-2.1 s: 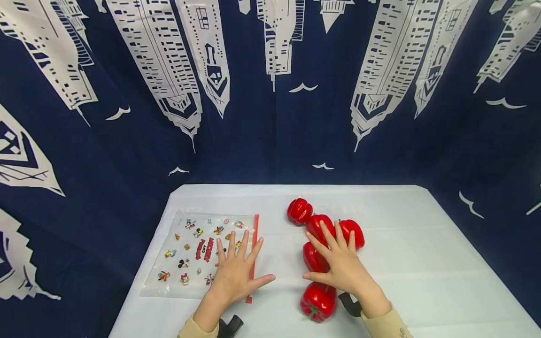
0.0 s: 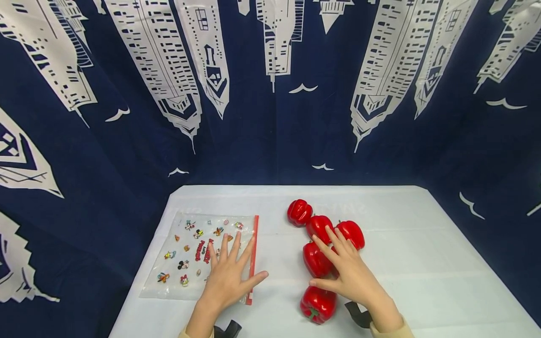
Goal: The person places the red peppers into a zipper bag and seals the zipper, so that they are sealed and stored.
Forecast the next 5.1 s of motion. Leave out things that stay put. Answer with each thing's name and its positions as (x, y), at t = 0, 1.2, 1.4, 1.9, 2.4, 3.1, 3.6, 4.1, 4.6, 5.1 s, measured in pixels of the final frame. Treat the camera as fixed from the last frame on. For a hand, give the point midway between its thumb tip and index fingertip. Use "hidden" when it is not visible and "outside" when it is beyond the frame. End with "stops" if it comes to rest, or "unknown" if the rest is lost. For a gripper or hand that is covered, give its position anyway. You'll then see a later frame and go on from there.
clear Mickey zipper bag: (201, 255) (201, 255) (201, 255) (201, 255) (201, 255) (201, 254) (201, 253) (205, 252) (209, 250) (215, 251)
red bell pepper: (318, 303) (318, 303) (318, 303) (318, 303) (318, 303) (319, 301) (318, 296) (313, 284) (305, 266) (292, 251)
left hand: (267, 254) (259, 263) (258, 262) (258, 263) (259, 269) (257, 271) (255, 268) (255, 265) (257, 262) (261, 262)
right hand: (318, 260) (327, 269) (329, 271) (329, 277) (328, 282) (326, 287) (327, 283) (323, 272) (316, 258) (305, 244)

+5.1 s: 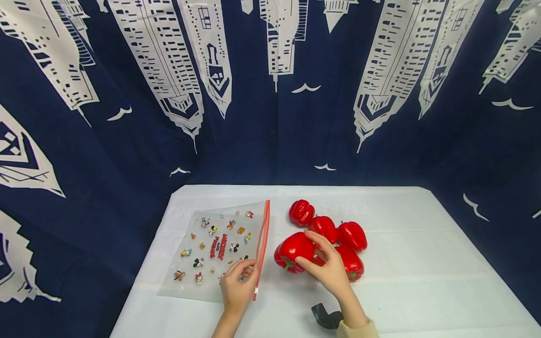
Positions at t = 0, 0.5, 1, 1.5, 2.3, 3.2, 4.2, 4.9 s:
red bell pepper: (294, 253) (280, 250) (274, 253) (273, 257) (272, 264) (273, 256) (268, 262) (263, 264)
right hand: (307, 245) (294, 242) (290, 243) (289, 246) (283, 263) (283, 256) (278, 263) (273, 268)

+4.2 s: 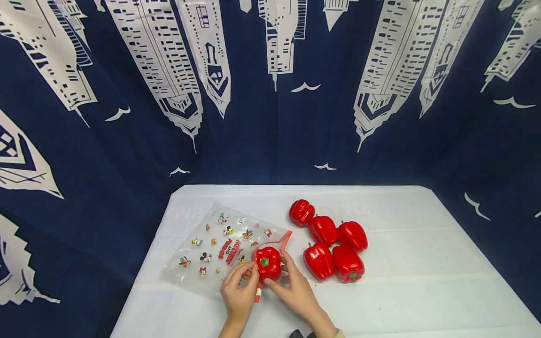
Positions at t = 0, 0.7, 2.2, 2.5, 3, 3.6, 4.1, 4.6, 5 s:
red bell pepper: (268, 263) (262, 265) (265, 253) (266, 248) (267, 244) stops
right hand: (278, 263) (273, 268) (275, 255) (277, 251) (278, 245) (279, 241) (280, 244) (288, 241) (308, 235)

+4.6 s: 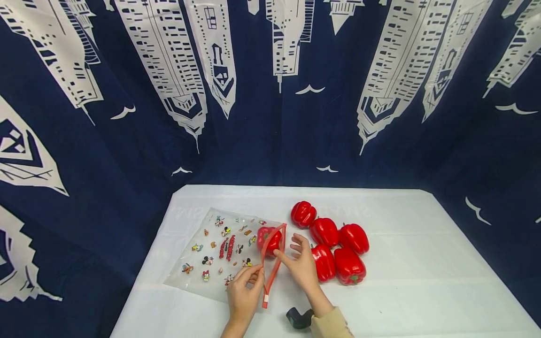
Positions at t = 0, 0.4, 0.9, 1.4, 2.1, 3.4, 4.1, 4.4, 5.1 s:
red bell pepper: (323, 263) (323, 263) (319, 261) (319, 260) (317, 260) (299, 260) (286, 259) (283, 261) (278, 263)
right hand: (291, 242) (311, 237) (322, 243) (319, 248) (318, 253) (308, 254) (296, 258) (293, 261) (288, 263)

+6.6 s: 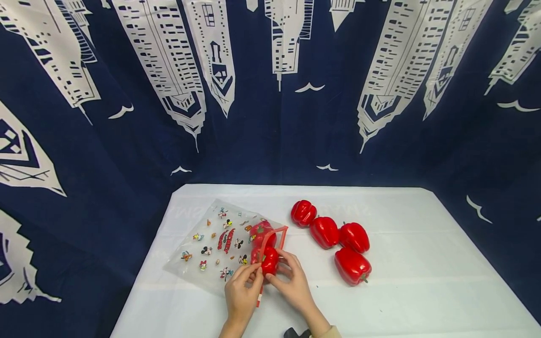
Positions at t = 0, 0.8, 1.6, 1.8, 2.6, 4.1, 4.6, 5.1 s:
red bell pepper: (265, 260) (263, 252) (254, 253) stops
right hand: (277, 260) (276, 259) (269, 263) (272, 264) (318, 251) (366, 264) (367, 269) (366, 268)

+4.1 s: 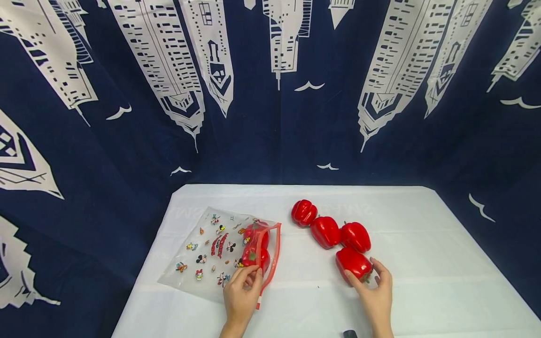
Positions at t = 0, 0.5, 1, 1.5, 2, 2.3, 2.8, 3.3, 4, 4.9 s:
red bell pepper: (354, 265) (354, 265) (352, 265) (347, 262) (327, 263) (312, 262) (292, 258) (285, 257) (277, 259) (267, 263)
right hand: (367, 264) (368, 270) (367, 268) (360, 261) (339, 259) (325, 257) (304, 255) (295, 253) (287, 258) (280, 263)

